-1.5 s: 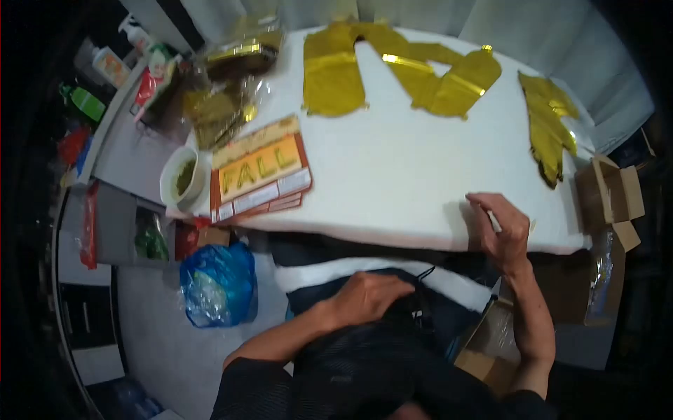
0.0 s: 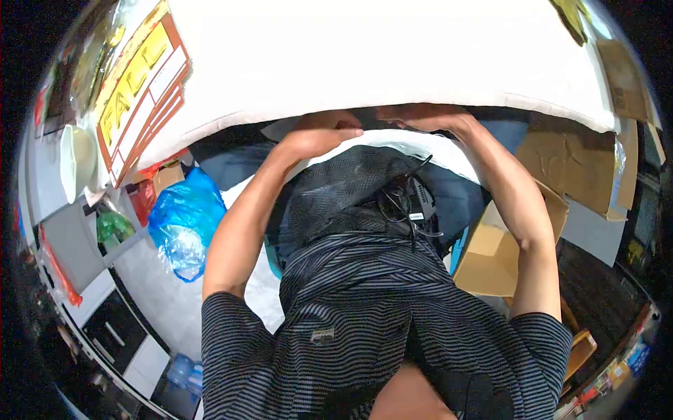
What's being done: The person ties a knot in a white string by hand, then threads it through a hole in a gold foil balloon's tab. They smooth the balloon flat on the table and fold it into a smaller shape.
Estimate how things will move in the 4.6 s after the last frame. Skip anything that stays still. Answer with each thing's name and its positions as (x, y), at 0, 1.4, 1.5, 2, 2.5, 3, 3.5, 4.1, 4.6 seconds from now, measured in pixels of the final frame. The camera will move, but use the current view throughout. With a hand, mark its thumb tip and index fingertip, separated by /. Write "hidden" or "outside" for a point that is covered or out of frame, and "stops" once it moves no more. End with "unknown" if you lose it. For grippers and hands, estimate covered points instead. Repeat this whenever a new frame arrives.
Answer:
white string: hidden hidden hidden (373, 137) (375, 137) (379, 167) (407, 181) (386, 155) (354, 79)
left hand: (361, 134)/(356, 127) (370, 147)/(365, 146) (371, 147)/(364, 146) (368, 140)/(362, 137) (370, 143)/(364, 142) (374, 156)/(375, 157) (392, 182)/(394, 180) (348, 175)/(375, 181) (275, 109)/outside
right hand: (382, 116)/(377, 111) (380, 135)/(381, 133) (379, 138)/(382, 134) (382, 133)/(385, 127) (382, 131)/(390, 126) (394, 124)/(376, 119) (449, 172)/(351, 138) (416, 135)/(396, 119) (386, 147)/(388, 168)

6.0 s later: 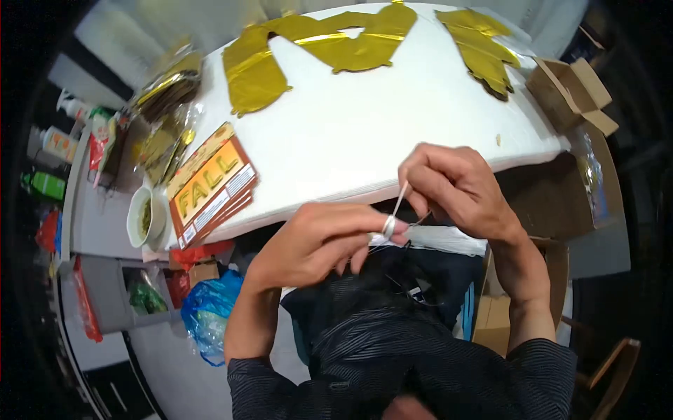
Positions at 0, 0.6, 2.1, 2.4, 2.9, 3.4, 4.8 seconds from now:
white string: (390, 225) (385, 221) (381, 188) (380, 190) (380, 199) (390, 123) (283, 45)
left hand: (365, 237)/(397, 223) (357, 234)/(394, 219) (380, 200)/(381, 196) (379, 196)/(383, 206) (381, 206)/(382, 211) (351, 136)/(352, 133) (355, 153)/(359, 149)
right hand: (411, 170)/(410, 193) (410, 166)/(413, 193) (385, 176)/(392, 193) (402, 192)/(384, 170) (391, 193)/(386, 192) (401, 107)/(398, 108) (289, 37)/(291, 38)

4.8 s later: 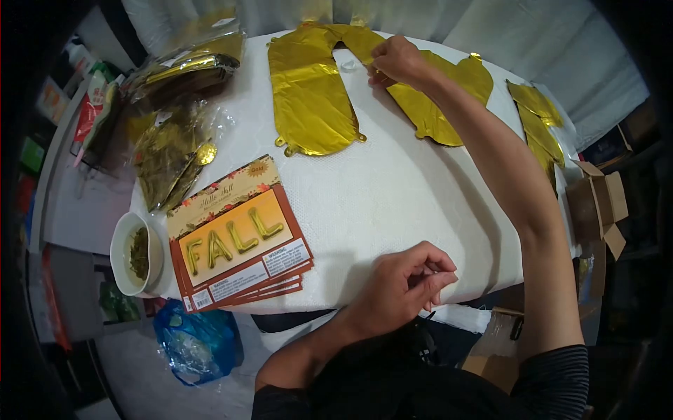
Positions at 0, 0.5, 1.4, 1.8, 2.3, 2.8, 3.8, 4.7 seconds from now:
white string: hidden hidden (393, 326) (404, 324) (411, 311) (400, 316) (414, 322) (420, 359)
left hand: (448, 279)/(450, 272) (444, 281)/(448, 273) (389, 315)/(383, 310) (397, 329)/(394, 322) (409, 323)/(405, 326) (398, 316)/(394, 316) (415, 337)/(411, 339) (418, 370)/(414, 374)
right hand: (371, 62)/(368, 62) (500, 250)/(486, 233) (407, 303)/(403, 298) (430, 323)/(416, 319) (420, 310)/(416, 304) (415, 311)/(403, 301) (424, 320)/(421, 320) (426, 355)/(427, 350)

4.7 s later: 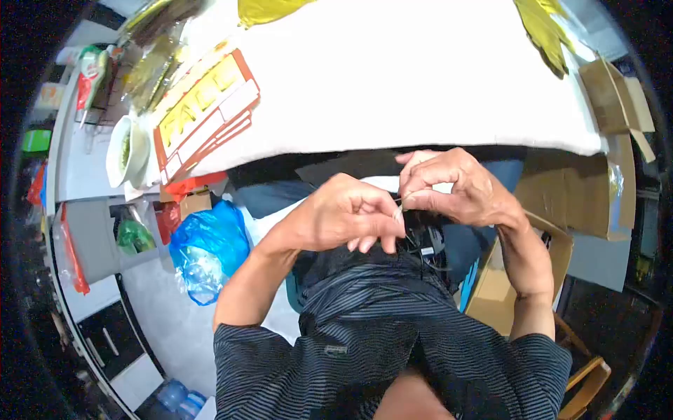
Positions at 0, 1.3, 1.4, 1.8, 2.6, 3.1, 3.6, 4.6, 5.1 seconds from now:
white string: (400, 210) (391, 260) (381, 228) (341, 184) (425, 183) (417, 112) (433, 203) (459, 214) (459, 233)
left hand: (397, 224)/(395, 234) (378, 281)/(400, 285) (375, 250)/(399, 234) (337, 226)/(366, 195) (396, 200)/(418, 191) (384, 206)/(426, 146) (405, 242)/(436, 213) (440, 308)/(476, 258) (459, 327)/(467, 311)
right hand: (409, 205)/(411, 201) (422, 270)/(417, 275) (404, 282)/(403, 282) (395, 269)/(395, 266) (476, 175)/(461, 199) (410, 235)/(409, 228) (510, 188)/(482, 194) (460, 309)/(451, 305) (464, 283)/(455, 287)

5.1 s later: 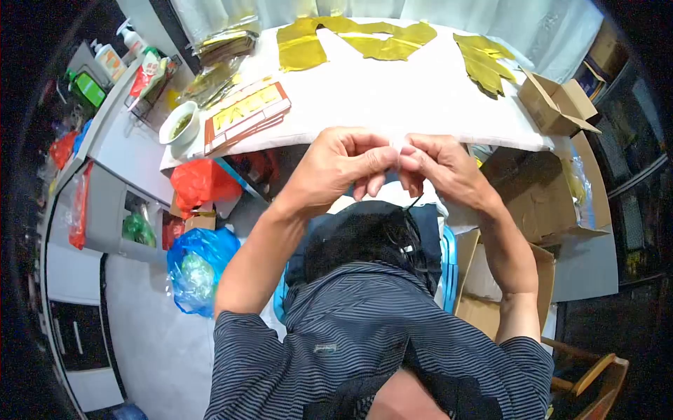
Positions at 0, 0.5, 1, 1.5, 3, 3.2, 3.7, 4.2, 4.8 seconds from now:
white string: (400, 148) (412, 141) (405, 125) (356, 111) (328, 37) hidden hidden hidden hidden
left hand: (395, 151)/(405, 162) (386, 159)/(409, 139) (389, 130)/(401, 112) (348, 104)/(352, 112) (340, 82)/(339, 83) (333, 79)/(335, 79) (357, 167)/(359, 166) (344, 174)/(342, 167) (370, 168)/(368, 158)
right hand: (400, 152)/(401, 172) (415, 160)/(396, 156) (415, 140)/(392, 131) (354, 104)/(347, 92) (339, 29)/(344, 31) (349, 33)/(346, 38) (408, 169)/(408, 169) (380, 157)/(385, 151) (392, 148)/(395, 143)

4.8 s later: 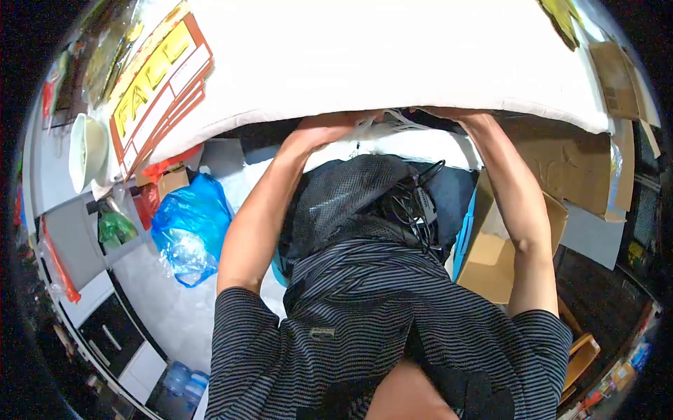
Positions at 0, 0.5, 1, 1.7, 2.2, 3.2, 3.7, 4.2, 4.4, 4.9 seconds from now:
white string: hidden (389, 129) (387, 140) (390, 142) (390, 141) (390, 151) (368, 182) (378, 144) (380, 108) (394, 139)
left hand: (374, 110)/(369, 91) (391, 147)/(377, 137) (383, 146)/(368, 150) (385, 148)/(378, 148) (387, 148)/(378, 150) (374, 143)/(376, 151) (359, 206)/(362, 213) (365, 196)/(406, 188) (328, 120)/(367, 88) (365, 188)/(421, 161)
right hand: (408, 79)/(411, 66) (404, 120)/(398, 102) (405, 123)/(397, 110) (400, 131)/(399, 122) (398, 137)/(397, 126) (403, 127)/(358, 145) (379, 159)/(383, 153) (396, 144)/(396, 156) (402, 161)/(406, 179) (414, 135)/(412, 150)

